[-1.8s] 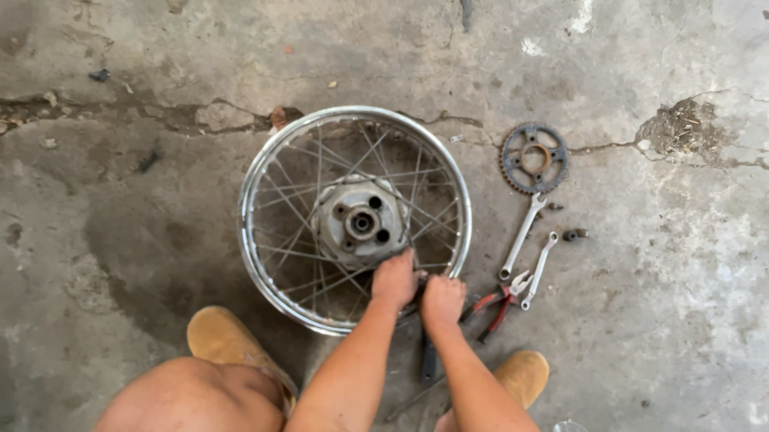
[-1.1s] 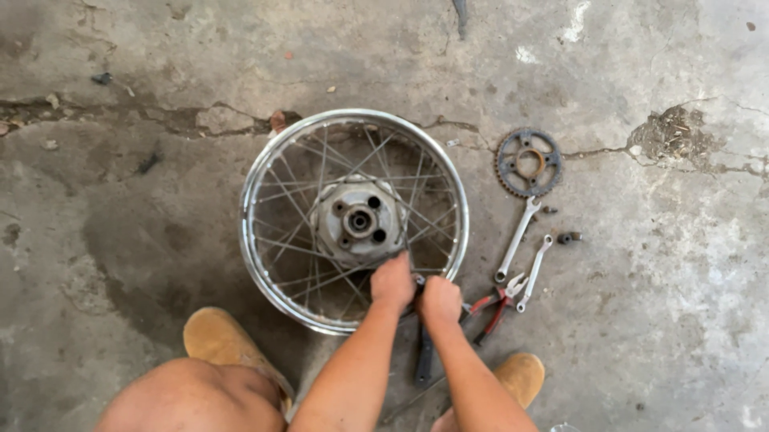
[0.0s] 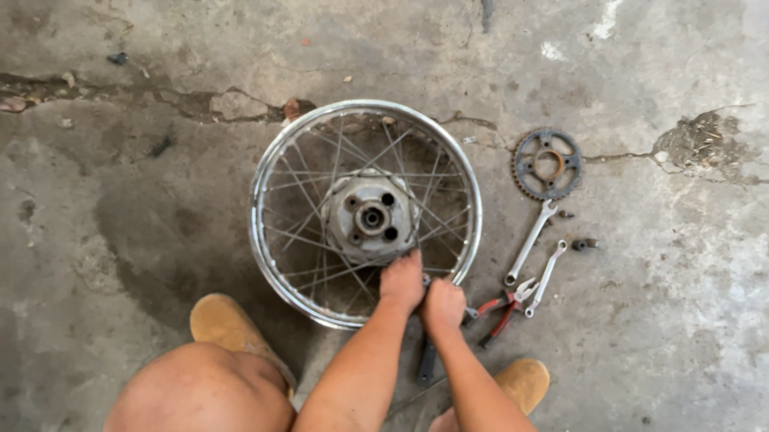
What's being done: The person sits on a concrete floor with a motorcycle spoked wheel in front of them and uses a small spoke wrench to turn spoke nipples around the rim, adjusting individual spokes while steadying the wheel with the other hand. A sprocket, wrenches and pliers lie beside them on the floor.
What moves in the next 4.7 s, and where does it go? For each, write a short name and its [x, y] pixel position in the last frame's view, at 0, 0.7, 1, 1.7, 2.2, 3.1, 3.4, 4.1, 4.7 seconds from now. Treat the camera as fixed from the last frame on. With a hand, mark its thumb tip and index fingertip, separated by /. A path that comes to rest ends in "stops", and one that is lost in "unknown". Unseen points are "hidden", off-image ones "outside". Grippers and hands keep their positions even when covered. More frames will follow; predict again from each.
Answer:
chrome spoked motorcycle wheel: [365, 215] [364, 215] [363, 213] [371, 198] [368, 196] [369, 194] [370, 191] [365, 203] [360, 198]
small dark spoke wrench: [429, 282] [428, 283] [431, 282] [464, 272] [475, 283] [446, 286] [437, 292] [460, 278] [429, 297]
left hand: [418, 273]/[413, 264] [418, 277]/[415, 266] [416, 275]/[412, 259] [422, 292]/[417, 280] [421, 292]/[414, 279] [437, 304]/[436, 277] [435, 290]/[431, 277] [424, 310]/[427, 284] [424, 274]/[416, 277]
right hand: [442, 290]/[438, 292] [440, 291]/[438, 293] [444, 285]/[438, 286] [470, 261]/[468, 263] [492, 270]/[486, 274] [436, 289]/[438, 278] [429, 294]/[429, 282] [466, 269]/[472, 279] [421, 296]/[425, 289]

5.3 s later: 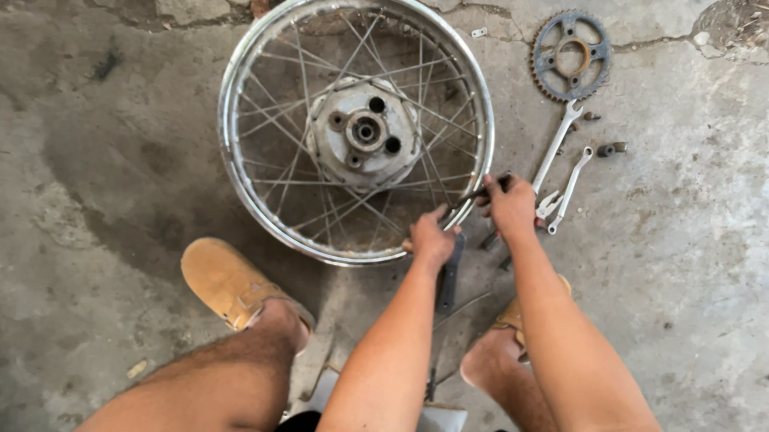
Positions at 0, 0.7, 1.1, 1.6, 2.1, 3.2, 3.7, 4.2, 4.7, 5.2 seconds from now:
chrome spoked motorcycle wheel: [357, 130] [371, 132] [372, 126] [369, 137] [367, 131] [364, 134] [362, 146] [350, 109] [348, 103] [344, 105]
small dark spoke wrench: [478, 193] [478, 218] [472, 241] [470, 244] [464, 227] [465, 214] [465, 219] [461, 188] [455, 179] [455, 181]
left hand: [461, 231]/[447, 209] [445, 248]/[435, 231] [452, 246]/[438, 225] [451, 252]/[438, 232] [451, 249]/[437, 228] [449, 239]/[436, 223] [440, 229]/[429, 228] [439, 200]/[426, 199] stops
right hand: [487, 179]/[488, 194] [483, 207]/[484, 219] [468, 233]/[469, 240] [467, 239]/[470, 249] [462, 219]/[466, 228] [474, 198]/[478, 203] [472, 202]/[470, 211] [476, 159]/[465, 175] [462, 161]/[463, 175] [465, 160]/[459, 173]

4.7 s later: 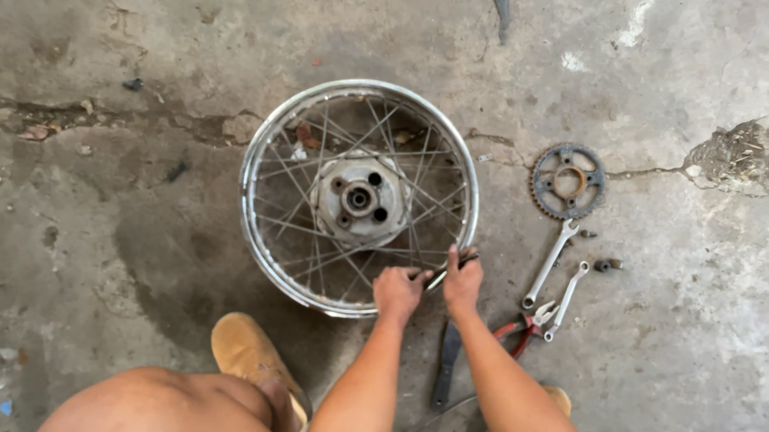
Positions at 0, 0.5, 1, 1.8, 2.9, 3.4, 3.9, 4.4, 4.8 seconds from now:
chrome spoked motorcycle wheel: [358, 198] [354, 199] [355, 182] stops
small dark spoke wrench: [448, 265] [447, 266] [450, 254] [452, 253] [448, 286] [421, 303] [462, 265] [440, 293] [454, 267]
right hand: [453, 248]/[456, 262] [454, 247]/[452, 260] [451, 243]/[460, 243] [456, 249]/[458, 258] [449, 292]/[452, 289] [418, 308]/[415, 295] [476, 255]/[472, 268] [438, 292]/[439, 287] [459, 263]/[465, 270]

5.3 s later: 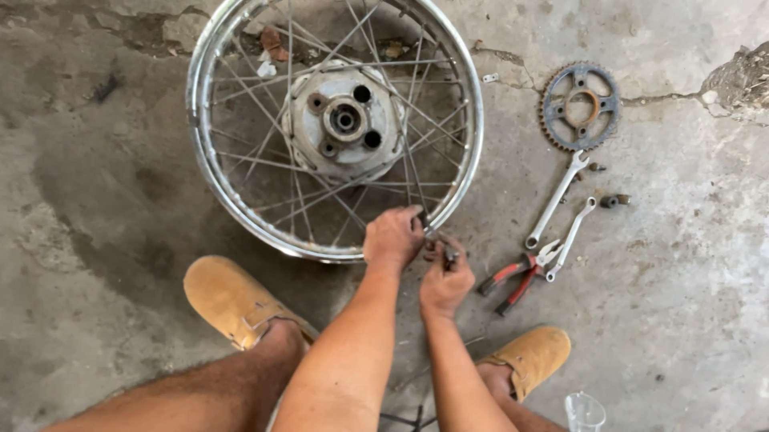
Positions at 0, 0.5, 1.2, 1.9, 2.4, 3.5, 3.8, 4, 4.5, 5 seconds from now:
small dark spoke wrench: [441, 245] [432, 244] [454, 222] [419, 236] [450, 221] [456, 201] [469, 218] [448, 225] [448, 207] [449, 197]
right hand: [440, 243]/[443, 237] [426, 238]/[429, 230] [453, 219]/[458, 223] [403, 242]/[412, 230] [449, 215]/[452, 225] [462, 193]/[466, 209] [487, 215]/[469, 227] [444, 221]/[451, 222] [453, 200]/[457, 206] [452, 194]/[453, 199]

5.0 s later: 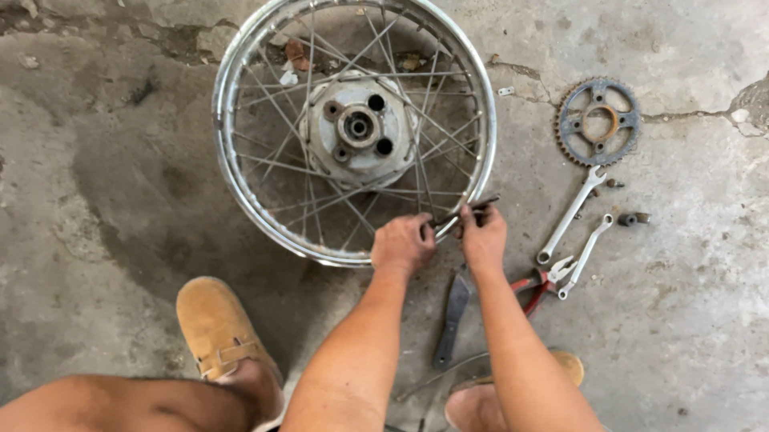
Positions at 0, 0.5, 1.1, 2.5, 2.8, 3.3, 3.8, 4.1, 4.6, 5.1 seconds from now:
chrome spoked motorcycle wheel: [356, 126] [347, 130] [344, 130] [346, 115] [351, 121] [348, 120] [348, 115] [339, 116] [343, 100] [349, 101]
small dark spoke wrench: [464, 211] [461, 206] [462, 202] [463, 181] [464, 182] [463, 179] [469, 171] stops
left hand: [427, 231]/[429, 222] [436, 225]/[427, 224] [447, 227]/[431, 219] [443, 223]/[432, 203] [444, 229]/[434, 209] [444, 225]/[434, 207] [452, 218]/[440, 202] [457, 215]/[443, 199] [451, 219]/[439, 200] [446, 215]/[437, 194]
right hand: [467, 208]/[468, 213] [458, 203]/[482, 196] [461, 195]/[481, 189] [461, 171]/[480, 160] [461, 176]/[476, 164] [461, 170]/[477, 157] [467, 164]/[481, 150] [466, 155]/[480, 141] [468, 159]/[481, 146] [468, 160]/[481, 149]

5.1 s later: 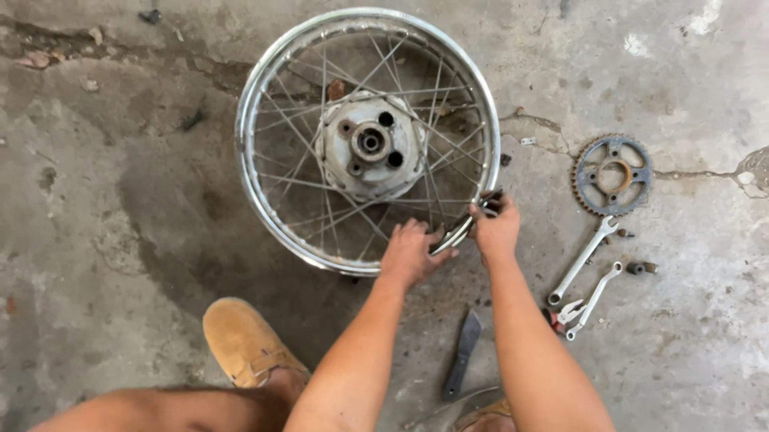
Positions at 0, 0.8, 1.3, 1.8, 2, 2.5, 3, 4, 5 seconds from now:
small dark spoke wrench: [476, 212] [476, 216] [480, 216] [481, 207] [482, 204] [478, 216] [482, 213] [467, 240] [491, 206]
right hand: [473, 203]/[486, 194] [475, 206]/[488, 197] [477, 205]/[491, 195] [474, 199]/[490, 190] [474, 197]/[488, 190] [485, 210]/[490, 211] [488, 199]/[492, 201] [464, 242]/[467, 236] [502, 195]/[507, 196]

